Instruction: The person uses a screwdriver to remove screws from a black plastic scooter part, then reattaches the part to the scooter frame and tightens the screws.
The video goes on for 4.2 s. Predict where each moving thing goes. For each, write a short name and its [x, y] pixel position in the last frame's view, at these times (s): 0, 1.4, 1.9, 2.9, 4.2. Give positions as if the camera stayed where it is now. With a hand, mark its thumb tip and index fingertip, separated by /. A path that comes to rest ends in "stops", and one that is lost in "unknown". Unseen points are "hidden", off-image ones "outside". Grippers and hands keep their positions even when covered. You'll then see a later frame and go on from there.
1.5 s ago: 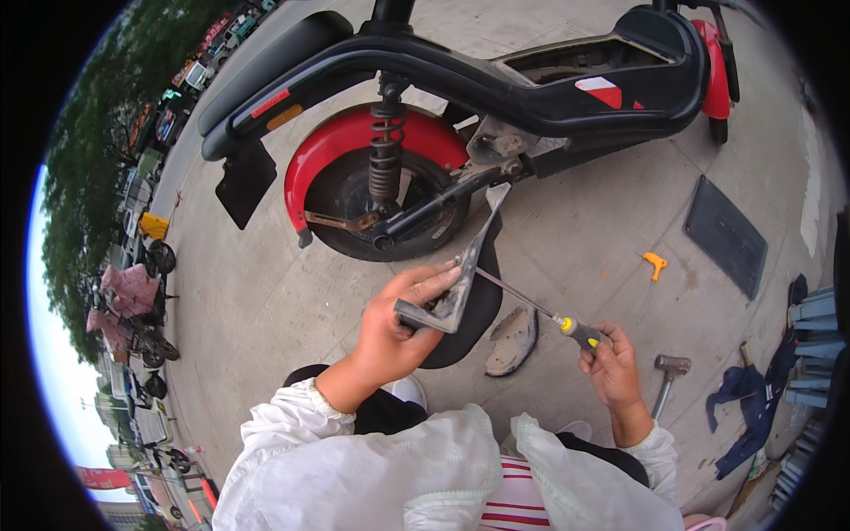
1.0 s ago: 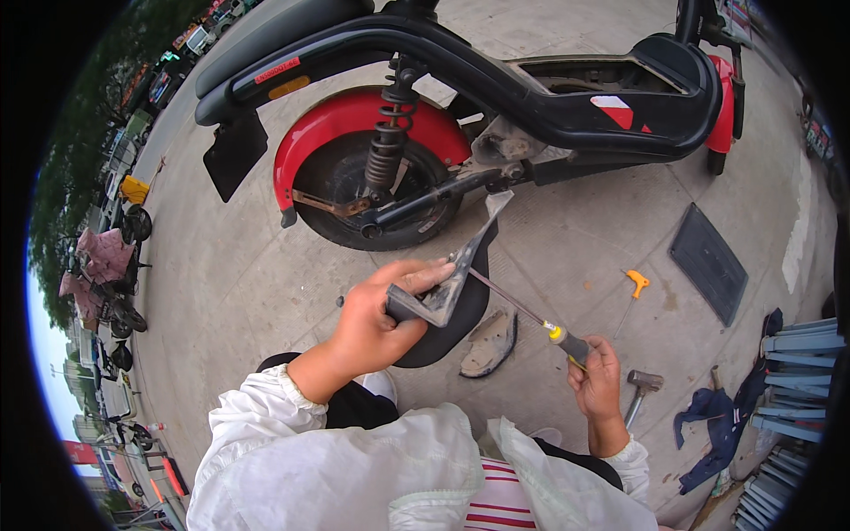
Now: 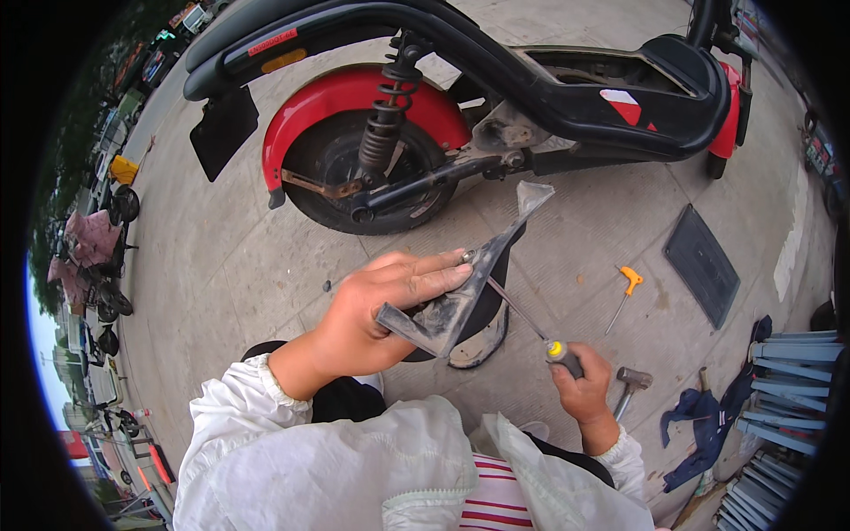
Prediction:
black plastic scooter footrest panel: [467, 292] [478, 299] [466, 296] [459, 288] [450, 281]
yellow and gray screwdriver: [551, 346] [549, 354] [538, 358] [538, 351] [538, 341]
left hand: [430, 320]/[466, 269] [433, 327]/[473, 277] [430, 329]/[465, 281] [432, 307]/[457, 263] [421, 302]/[443, 252]
right hand: [542, 376]/[550, 362] [547, 376]/[551, 368] [548, 380]/[543, 382] [547, 371]/[546, 369] [548, 368]/[554, 354]

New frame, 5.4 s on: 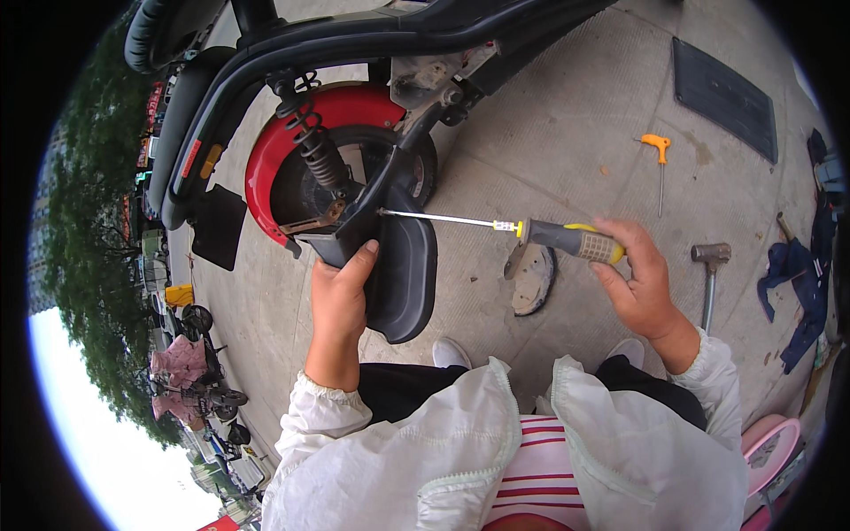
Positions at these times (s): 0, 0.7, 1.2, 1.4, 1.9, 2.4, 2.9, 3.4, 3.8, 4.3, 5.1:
black plastic scooter footrest panel: [392, 259] [394, 261] [406, 260] [408, 261] [417, 251] [420, 245] [411, 254] [412, 259] [430, 260] [426, 264] [568, 256]
yellow and gray screwdriver: [521, 230] [523, 234] [537, 232] [538, 238] [545, 245] [548, 254] [538, 254] [544, 275] [574, 271] [565, 291] [630, 265]
left hand: [372, 242]/[374, 224] [378, 252]/[374, 224] [389, 254]/[382, 222] [393, 256]/[383, 218] [400, 252]/[393, 215] [400, 244]/[394, 205] [391, 252]/[387, 213] [393, 272]/[392, 225] [406, 292]/[405, 249] [403, 289]/[402, 238] [564, 249]/[566, 248]
right hand: [595, 261]/[599, 229] [597, 254]/[599, 231] [609, 246]/[612, 226] [607, 247]/[600, 241] [608, 255]/[598, 264] [597, 264]/[592, 268] [595, 257]/[585, 279] [584, 272]/[568, 301] [591, 297]/[601, 265] [592, 298]/[578, 322] [647, 302]/[661, 257]

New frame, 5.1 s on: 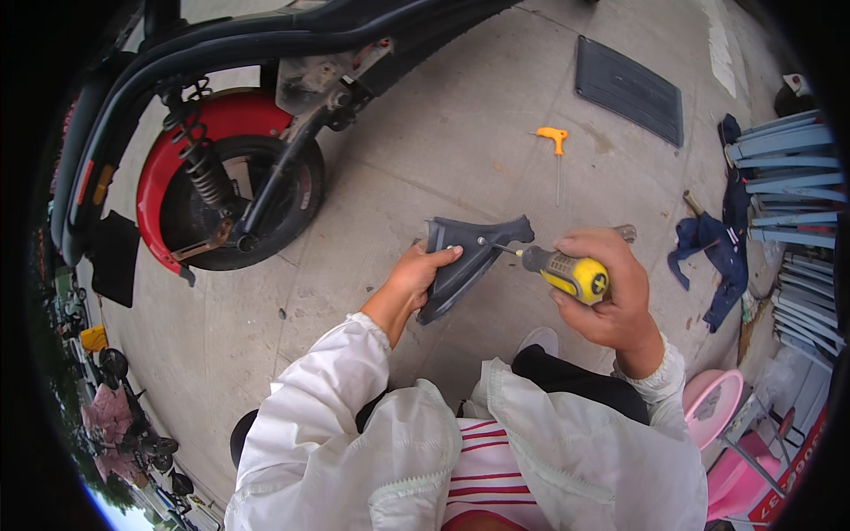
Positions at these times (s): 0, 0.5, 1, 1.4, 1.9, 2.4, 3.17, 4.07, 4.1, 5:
black plastic scooter footrest panel: [466, 255] [492, 257] [469, 253] [392, 173] [323, 127] [330, 111] [326, 112] [333, 109] [333, 105] [341, 120]
yellow and gray screwdriver: [534, 258] [548, 264] [540, 256] [496, 215] [421, 170] [412, 151] [404, 166] [419, 169] [421, 166] [425, 175]
left hand: [461, 248]/[464, 247] [479, 256]/[460, 253] [460, 240]/[453, 239] [376, 164]/[366, 157] [304, 113]/[275, 97] [309, 104]/[281, 90] [305, 102]/[287, 82] [315, 106]/[286, 82] [316, 105]/[288, 81] [323, 118]/[301, 105]
right hand: [557, 292]/[568, 247] [555, 286]/[560, 253] [561, 288]/[570, 256] [526, 266]/[529, 228] [444, 232]/[446, 180] [443, 215]/[444, 162] [426, 235]/[426, 172] [431, 217]/[441, 173] [431, 215]/[441, 172] [435, 224]/[437, 163]

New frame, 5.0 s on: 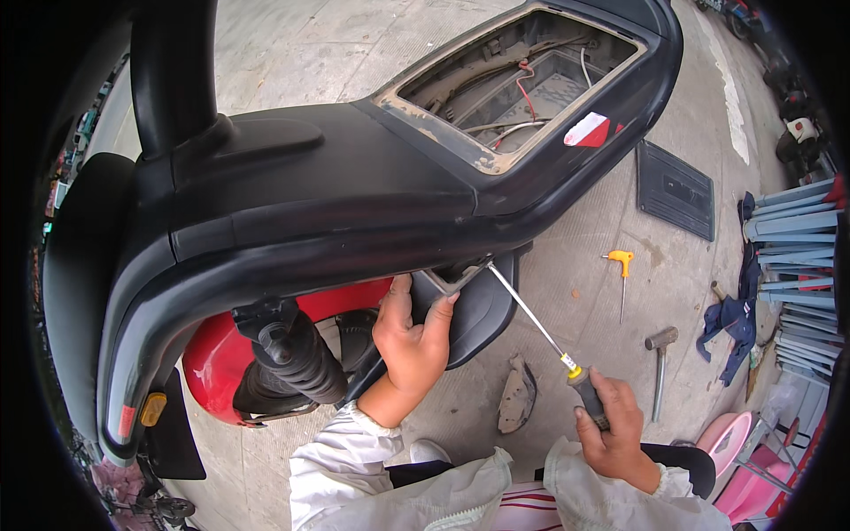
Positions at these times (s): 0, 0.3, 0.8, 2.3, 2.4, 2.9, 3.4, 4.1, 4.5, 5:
black plastic scooter footrest panel: [474, 300] [474, 300] [475, 299] [467, 290] [462, 289] [454, 275] [459, 279] [446, 279] [450, 283] [448, 286]
yellow and gray screwdriver: [574, 372] [575, 370] [583, 369] [590, 358] [592, 358] [599, 361] [593, 358] [590, 354] [575, 364] [590, 345]
left hand: [449, 295]/[409, 266] [445, 291]/[405, 263] [447, 288]/[410, 260] [445, 270]/[413, 242] [441, 266]/[408, 238] [436, 253]/[412, 228] [431, 231]/[409, 213] [415, 222]/[404, 208] [418, 222]/[413, 198] [426, 222]/[421, 193]
right hand: [583, 412]/[595, 371] [584, 412]/[597, 371] [593, 412]/[605, 369] [608, 408]/[620, 360] [609, 407]/[619, 360] [624, 405]/[626, 353] [619, 402]/[618, 346] [611, 396]/[616, 360] [595, 403]/[593, 376] [619, 378]/[601, 349]

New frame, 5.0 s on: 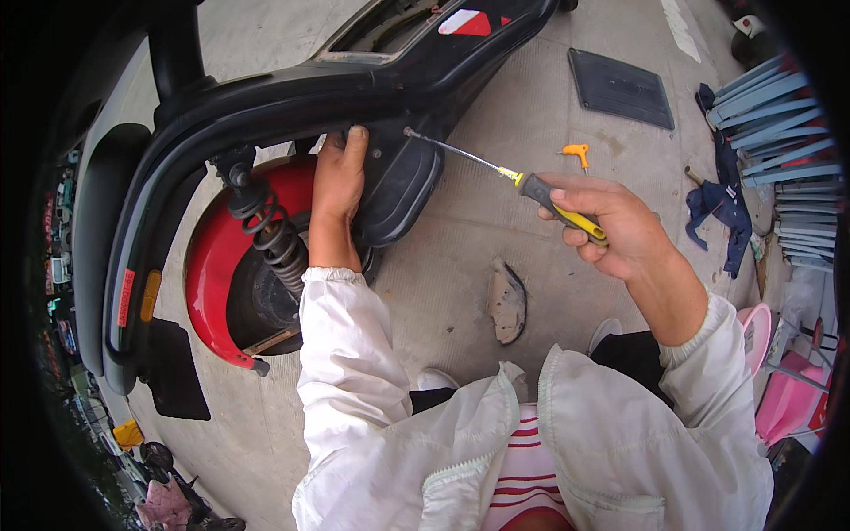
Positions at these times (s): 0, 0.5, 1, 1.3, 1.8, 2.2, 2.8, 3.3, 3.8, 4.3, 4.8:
black plastic scooter footrest panel: [396, 178] [401, 177] [398, 175] [402, 171] [402, 169] [398, 171] [394, 171] [379, 169] [361, 149] stops
yellow and gray screwdriver: [519, 179] [517, 188] [512, 185] [513, 186] [511, 181] [515, 184] [500, 187] [508, 180] [496, 168] [592, 216] [569, 201]
left hand: [361, 123]/[360, 113] [366, 125]/[359, 118] [368, 121]/[364, 113] [367, 119]/[362, 111] [368, 119]/[358, 112] [367, 120]/[362, 117] [357, 121]/[358, 125] [345, 126]/[343, 133] [377, 214]/[364, 178] [378, 233]/[360, 185] [375, 229]/[353, 181]
right hand: [557, 199]/[538, 187] [540, 209]/[551, 204] [543, 213]/[550, 191] [547, 206]/[544, 195] [543, 206]/[544, 188] [560, 178]/[553, 200] [534, 211]/[536, 207] [528, 193]/[527, 222] [517, 223]/[502, 213] [600, 192]/[586, 219] [598, 232]/[542, 224]

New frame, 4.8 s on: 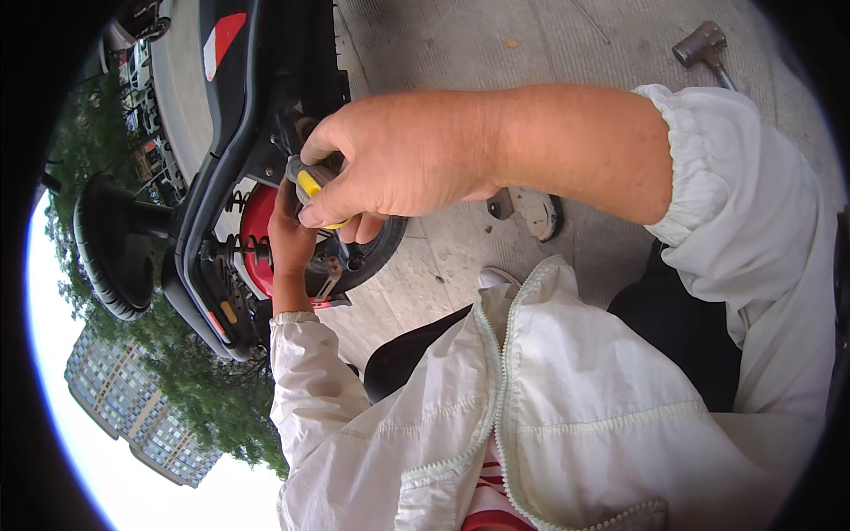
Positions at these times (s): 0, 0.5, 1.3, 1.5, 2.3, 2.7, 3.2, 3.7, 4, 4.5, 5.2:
black plastic scooter footrest panel: [270, 157] [271, 159] [272, 157] [272, 159] [291, 155] [311, 146] [309, 134] stops
yellow and gray screwdriver: [305, 181] [311, 179] [315, 183] [317, 182] [294, 178] [322, 160] [317, 149] [323, 151] [327, 145] [327, 145] [341, 128]
left hand: [322, 202]/[294, 174] [324, 203]/[296, 167] [324, 201]/[294, 167] [323, 201]/[293, 167] [274, 179]/[273, 167] [293, 159]/[291, 156] [300, 150]/[287, 153] [310, 146]/[307, 146] stops
right hand: [306, 229]/[326, 202] [316, 223]/[333, 194] [325, 226]/[339, 196] [329, 226]/[341, 197] [315, 200]/[344, 209] [376, 186]/[355, 149] [336, 175]/[336, 129] [333, 169]/[333, 126] [362, 172]/[339, 131] [353, 170]/[338, 128] [370, 157]/[370, 116]

